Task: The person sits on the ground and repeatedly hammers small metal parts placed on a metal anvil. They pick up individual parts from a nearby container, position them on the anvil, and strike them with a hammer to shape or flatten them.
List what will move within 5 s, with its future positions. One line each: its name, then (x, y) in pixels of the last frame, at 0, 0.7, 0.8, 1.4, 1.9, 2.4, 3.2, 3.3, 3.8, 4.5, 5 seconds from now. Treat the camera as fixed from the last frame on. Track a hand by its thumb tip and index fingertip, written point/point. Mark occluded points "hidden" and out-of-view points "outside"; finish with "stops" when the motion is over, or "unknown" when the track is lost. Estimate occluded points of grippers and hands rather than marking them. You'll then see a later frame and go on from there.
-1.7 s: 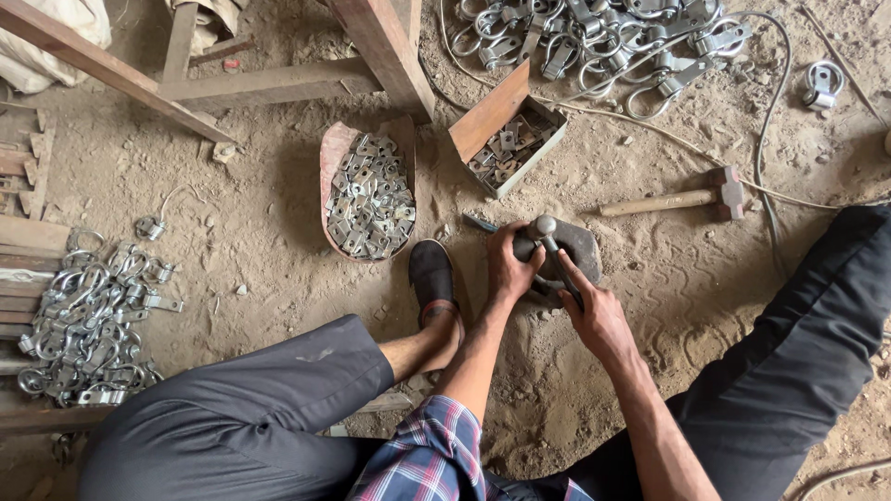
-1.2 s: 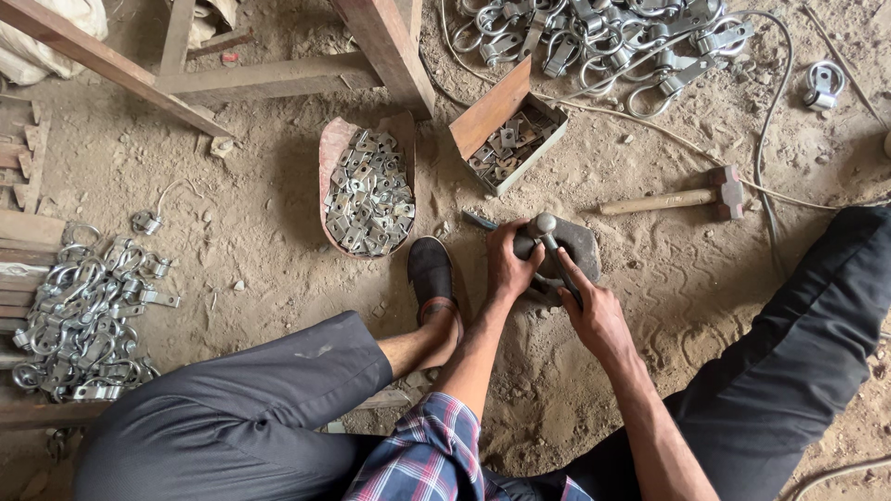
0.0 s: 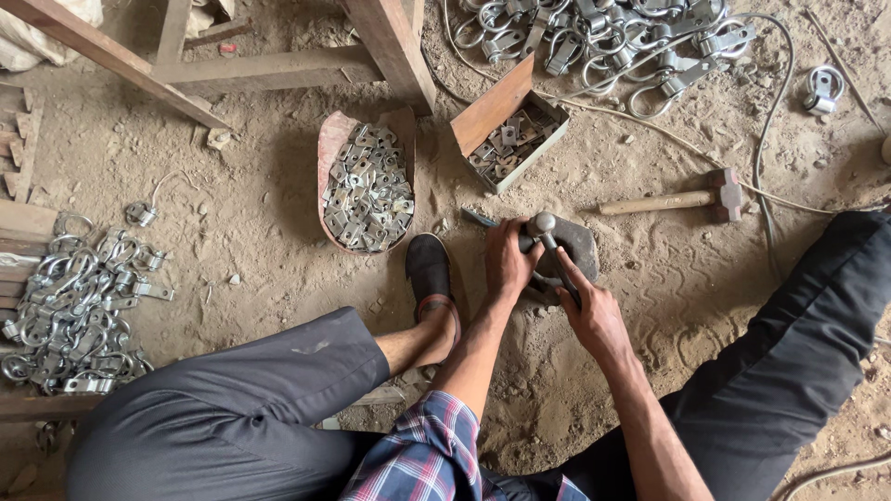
ball-peen hammer with dark handle: (554, 250) (555, 250) (554, 250) (556, 252) (557, 253) (558, 252) (557, 253) (557, 252) (566, 248) (569, 239) (569, 238)
left hand: (542, 246)/(527, 223) (539, 246)/(525, 221) (540, 246)/(526, 222) (542, 250)/(527, 220) (528, 252)/(526, 221) (519, 233)/(528, 223) (542, 247)/(530, 219) stops
right hand: (557, 290)/(562, 249) (558, 291)/(563, 250) (558, 291)/(563, 250) (559, 291)/(564, 250) (560, 291)/(565, 250) (560, 291)/(565, 250) (559, 290)/(566, 248) (561, 289)/(566, 248) (571, 283)/(572, 246) (572, 275)/(578, 242) (574, 274)/(576, 240)

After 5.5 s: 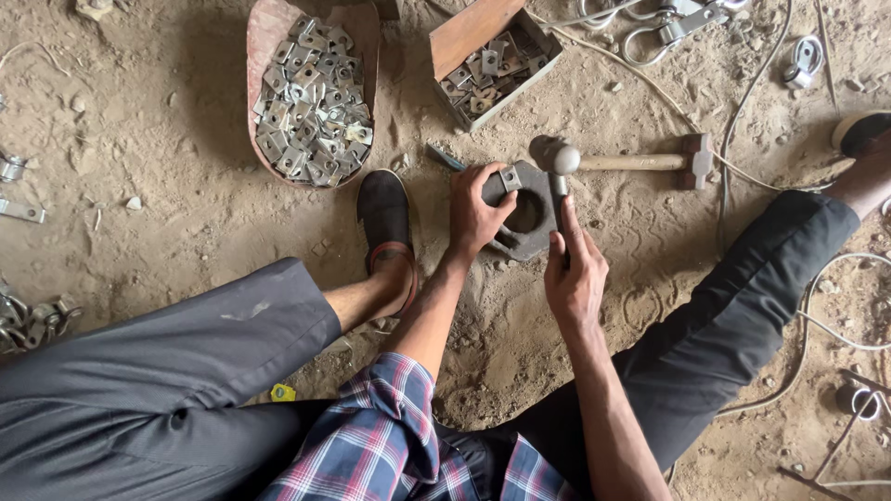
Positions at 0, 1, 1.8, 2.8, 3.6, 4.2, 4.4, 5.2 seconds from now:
ball-peen hammer with dark handle: (561, 195) (547, 194) (552, 192) (562, 217) (559, 212) (534, 198) (519, 200) (547, 210)
small metal clamp with holed tab: (508, 180) (506, 179) (505, 179) (515, 180) (499, 181) stops
right hand: (554, 234)/(569, 199) (544, 233)/(555, 195) (548, 232)/(562, 197) (559, 259)/(570, 218) (560, 249)/(569, 212) (533, 236)/(542, 198) (525, 237)/(528, 201) (548, 250)/(557, 213)

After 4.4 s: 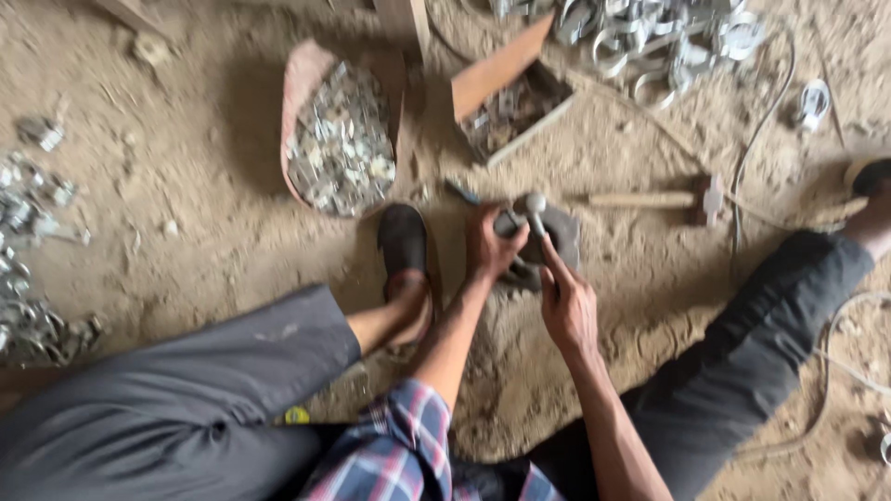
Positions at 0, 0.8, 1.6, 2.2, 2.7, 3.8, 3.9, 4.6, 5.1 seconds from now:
ball-peen hammer with dark handle: (540, 234) (568, 244) (567, 241) (568, 236) (550, 230) (559, 235) (554, 233) (548, 231) (544, 237)
right hand: (547, 269)/(549, 235) (569, 283)/(578, 247) (565, 279)/(578, 242) (564, 274)/(577, 239) (553, 266)/(557, 230) (559, 271)/(563, 237) (557, 271)/(561, 237) (552, 265)/(554, 233) (549, 273)/(550, 239)

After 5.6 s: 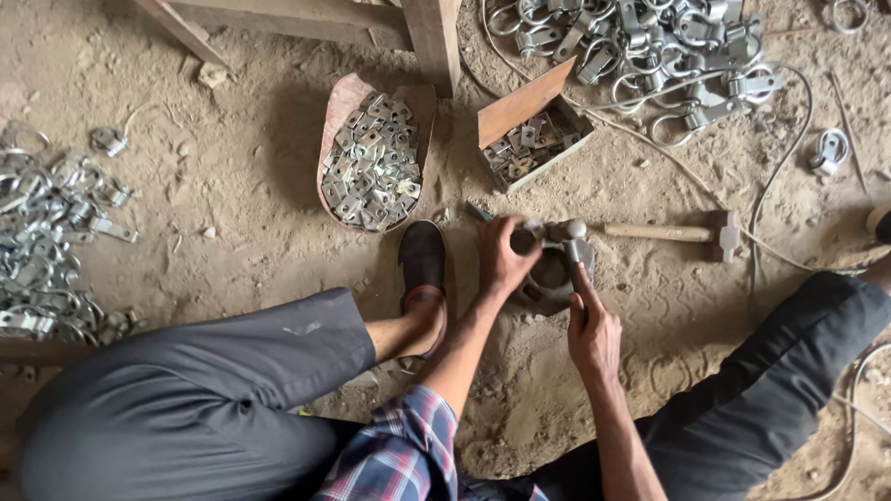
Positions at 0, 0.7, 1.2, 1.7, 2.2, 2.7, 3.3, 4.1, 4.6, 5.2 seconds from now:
small metal clamp with holed tab: hidden hidden hidden (406, 136) (527, 214) (537, 233) stops
left hand: (540, 243)/(525, 219) (381, 171)/(369, 152) (392, 165)/(390, 154) (414, 132)/(413, 131) (543, 222)/(527, 214) (541, 244)/(527, 220) (552, 252)/(537, 225) (549, 246)/(540, 220) stops

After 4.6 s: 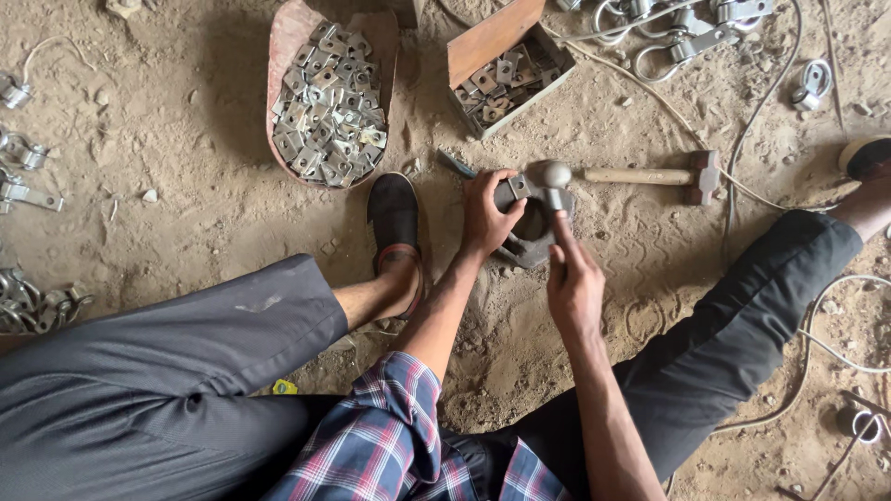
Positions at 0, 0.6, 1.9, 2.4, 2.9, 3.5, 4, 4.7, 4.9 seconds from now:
ball-peen hammer with dark handle: (555, 209) (543, 211) (544, 205) (532, 213) (541, 218) stops
right hand: (556, 245)/(563, 214) (547, 251)/(554, 217) (545, 244)/(550, 212) (538, 252)/(540, 217) (540, 260)/(548, 218) stops

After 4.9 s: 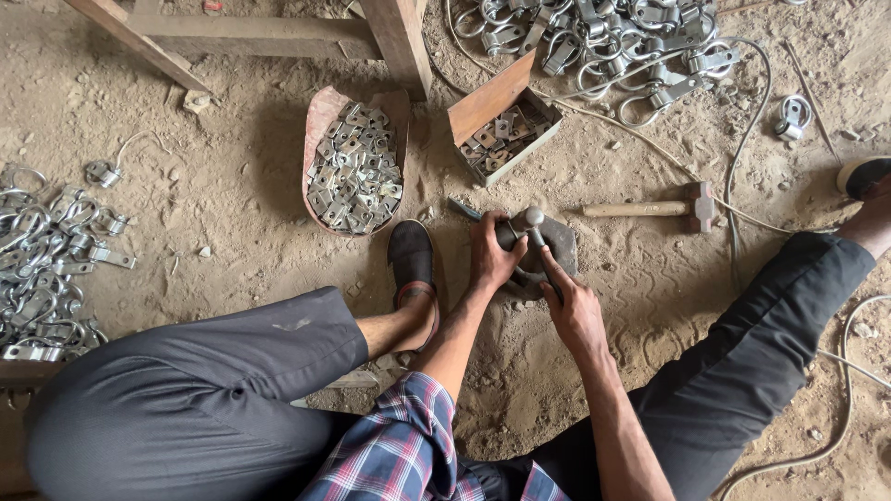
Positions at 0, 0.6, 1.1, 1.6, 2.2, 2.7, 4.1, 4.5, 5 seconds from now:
ball-peen hammer with dark handle: (542, 246) (541, 246) (548, 240) (536, 242) (560, 248) (564, 249) (562, 243) (552, 233) (534, 232)
right hand: (543, 285)/(548, 249) (542, 283)/(548, 246) (550, 273)/(554, 241) (543, 279)/(541, 245) (564, 285)/(570, 250) (566, 285)/(575, 250) (564, 279)/(571, 246) (556, 266)/(560, 233) (541, 264)/(539, 231)

